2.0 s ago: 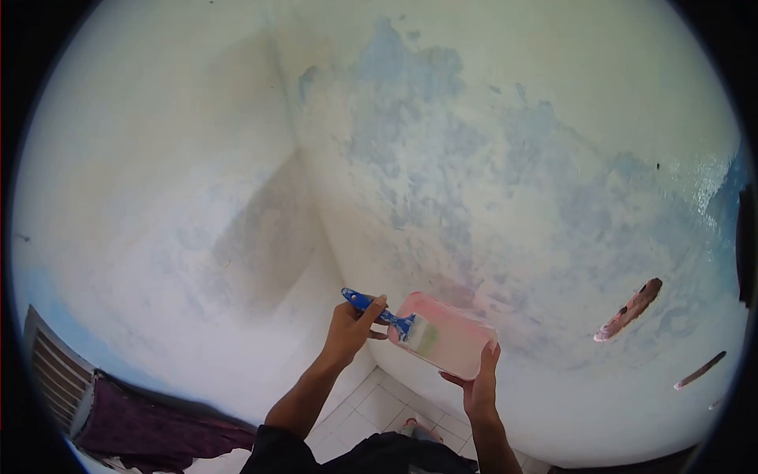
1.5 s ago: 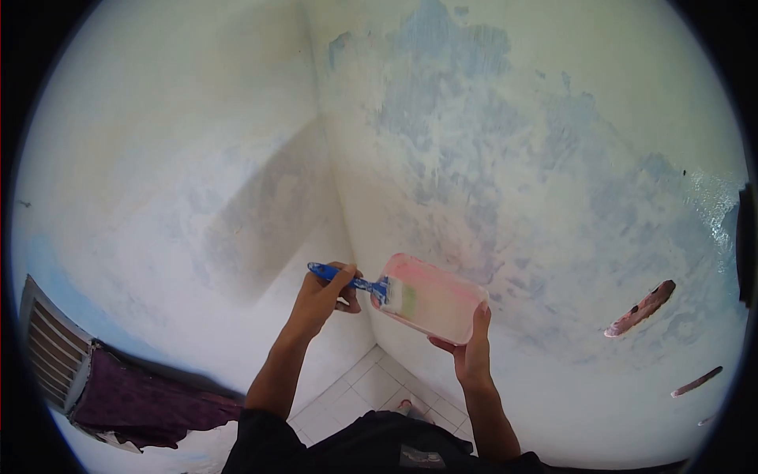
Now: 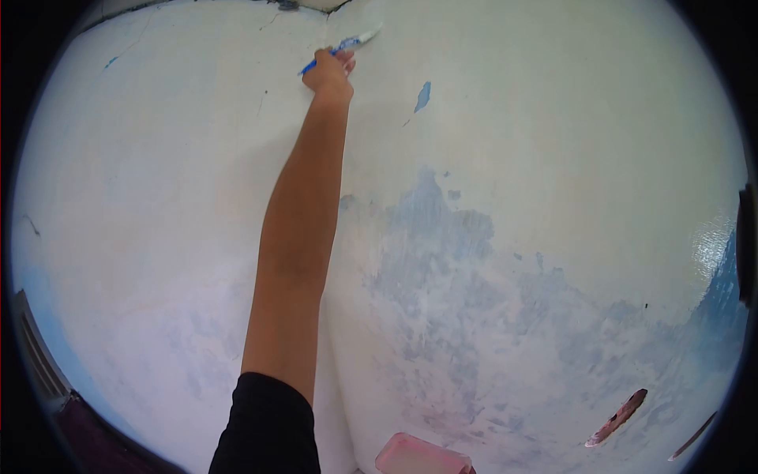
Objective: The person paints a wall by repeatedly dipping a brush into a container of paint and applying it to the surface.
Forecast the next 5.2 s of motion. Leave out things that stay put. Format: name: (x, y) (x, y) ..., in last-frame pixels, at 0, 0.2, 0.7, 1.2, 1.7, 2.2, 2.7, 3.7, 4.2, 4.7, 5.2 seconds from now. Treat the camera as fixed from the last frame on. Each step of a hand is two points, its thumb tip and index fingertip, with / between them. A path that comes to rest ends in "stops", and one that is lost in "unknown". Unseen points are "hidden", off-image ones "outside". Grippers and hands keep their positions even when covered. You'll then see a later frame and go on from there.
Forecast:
blue-handled paintbrush: (340, 49) (328, 138) (314, 215) (320, 200) (326, 184) (329, 132) outside (308, 259) (316, 103) (315, 238) (337, 111)
left hand: (323, 49)/(333, 50) (311, 139)/(321, 140) (300, 200)/(307, 211) outside (309, 185)/(317, 186) (320, 111)/(322, 120) outside (293, 256)/(300, 255) (305, 91)/(311, 100) (299, 236)/(306, 235) (330, 89)/(331, 102)

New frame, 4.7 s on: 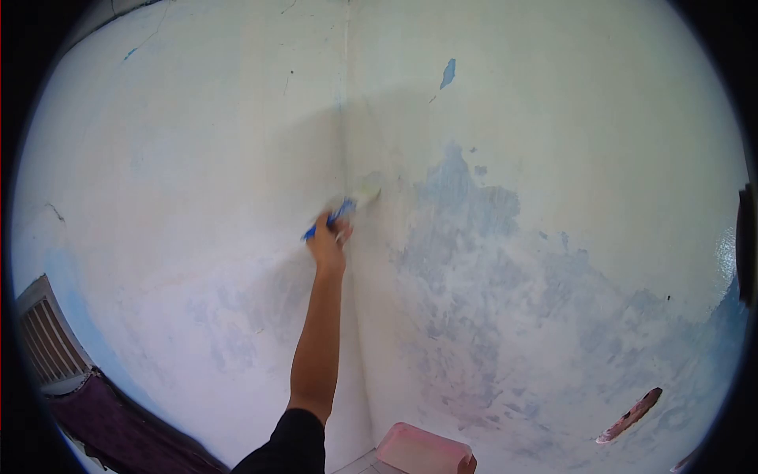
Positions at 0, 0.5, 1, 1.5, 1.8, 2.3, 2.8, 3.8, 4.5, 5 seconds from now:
blue-handled paintbrush: (340, 212) (363, 86) outside (366, 85) (350, 265) (388, 39) (373, 40) (396, 414) (418, 425) (423, 424)
pink plastic paint container: (425, 453) (427, 445) (432, 428) (436, 435) (432, 440) (428, 442) (439, 453) (429, 445) stops
left hand: (324, 210)/(330, 210) (356, 64)/(357, 77) outside (347, 86)/(356, 89) (334, 256)/(342, 257) (382, 20)/(381, 34) (354, 38)/(364, 43) (392, 390)/(394, 410) (429, 417)/(421, 421) (435, 417)/(423, 422)

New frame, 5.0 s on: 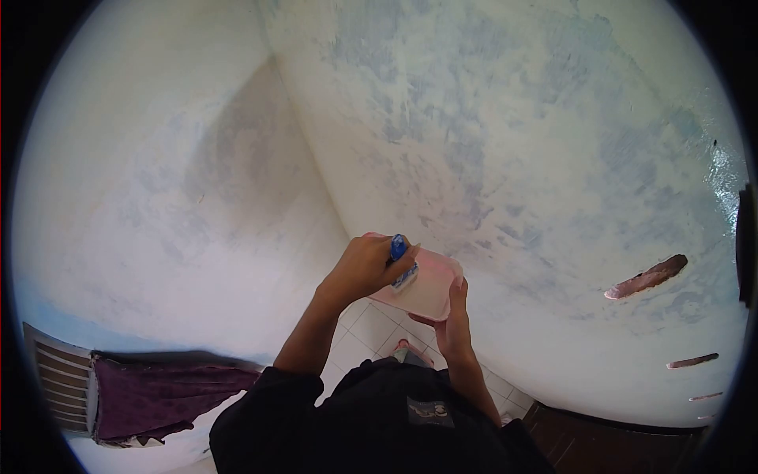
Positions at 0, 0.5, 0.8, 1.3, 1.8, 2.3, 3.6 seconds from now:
blue-handled paintbrush: (402, 262) (389, 247) (365, 237) (367, 237) hidden hidden hidden
pink plastic paint container: (413, 280) (412, 279) (418, 268) (423, 256) (434, 273) (446, 279) hidden
left hand: (415, 251)/(401, 258) (389, 227)/(385, 246) (348, 220)/(358, 231) (335, 225)/(348, 232) unknown
right hand: (458, 279)/(447, 268) (460, 279)/(447, 269) (471, 273)/(456, 263) (476, 270)/(467, 258) (479, 283)/(474, 275) (486, 292)/(479, 289) unknown

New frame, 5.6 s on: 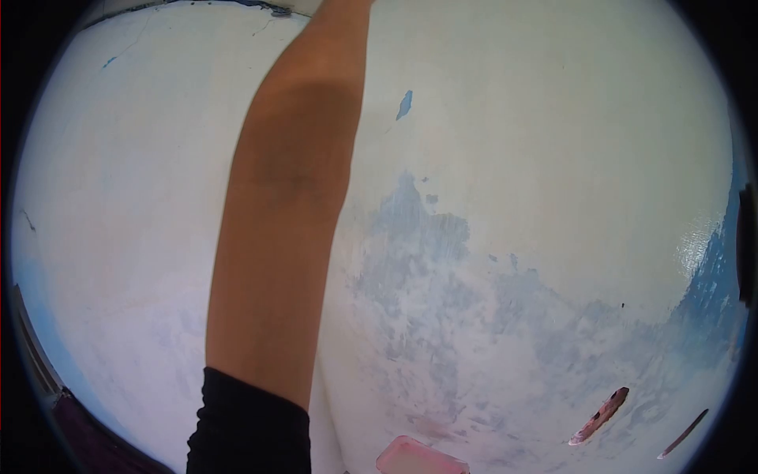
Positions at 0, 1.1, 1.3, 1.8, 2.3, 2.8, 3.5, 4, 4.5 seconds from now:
blue-handled paintbrush: hidden (370, 163) (382, 62) (360, 74) (343, 316) (373, 164) (363, 271) (349, 315) (339, 427)

